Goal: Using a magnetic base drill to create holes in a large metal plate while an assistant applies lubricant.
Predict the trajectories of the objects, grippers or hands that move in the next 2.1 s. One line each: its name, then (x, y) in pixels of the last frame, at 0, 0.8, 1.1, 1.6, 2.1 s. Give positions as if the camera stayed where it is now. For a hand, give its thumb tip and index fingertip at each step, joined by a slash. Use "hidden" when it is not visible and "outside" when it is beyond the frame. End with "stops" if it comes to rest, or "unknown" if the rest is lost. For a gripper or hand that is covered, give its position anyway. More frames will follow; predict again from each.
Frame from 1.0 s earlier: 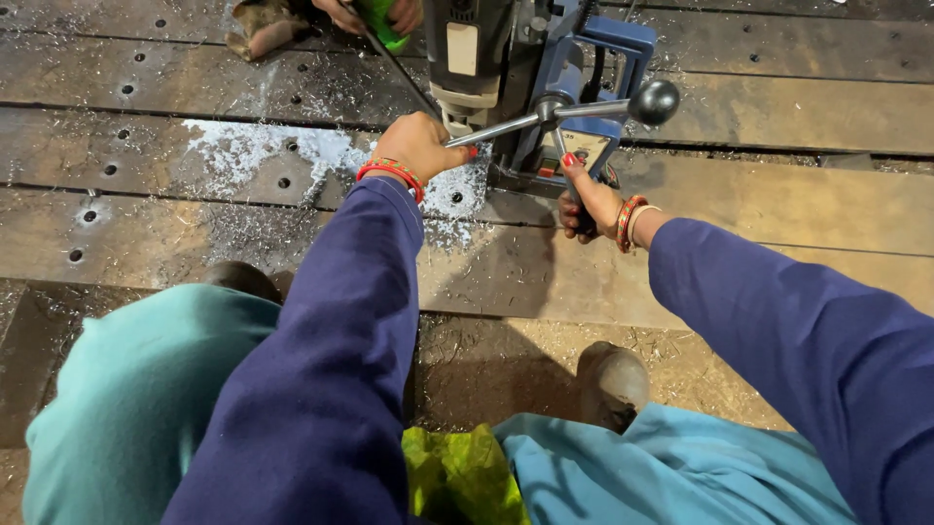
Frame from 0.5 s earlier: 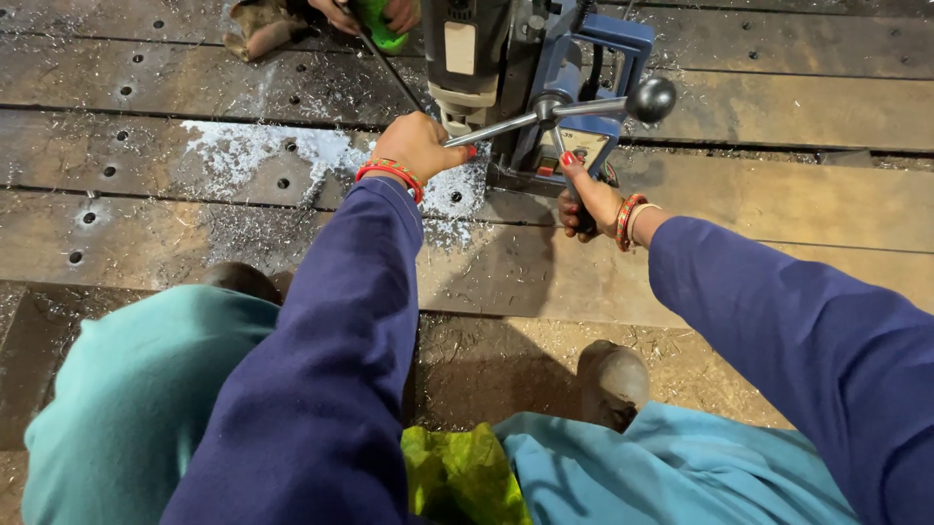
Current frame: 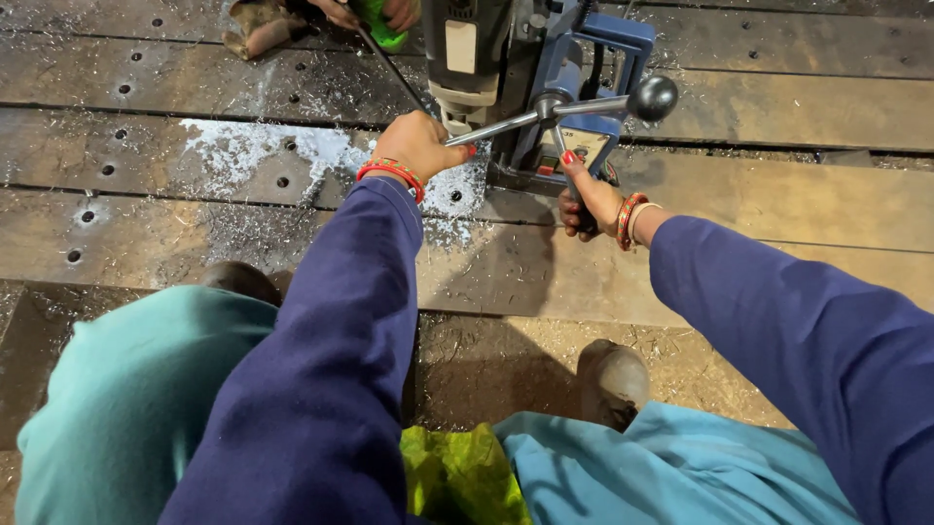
left hand: (469, 157)/(437, 155) (459, 158)/(437, 138) stops

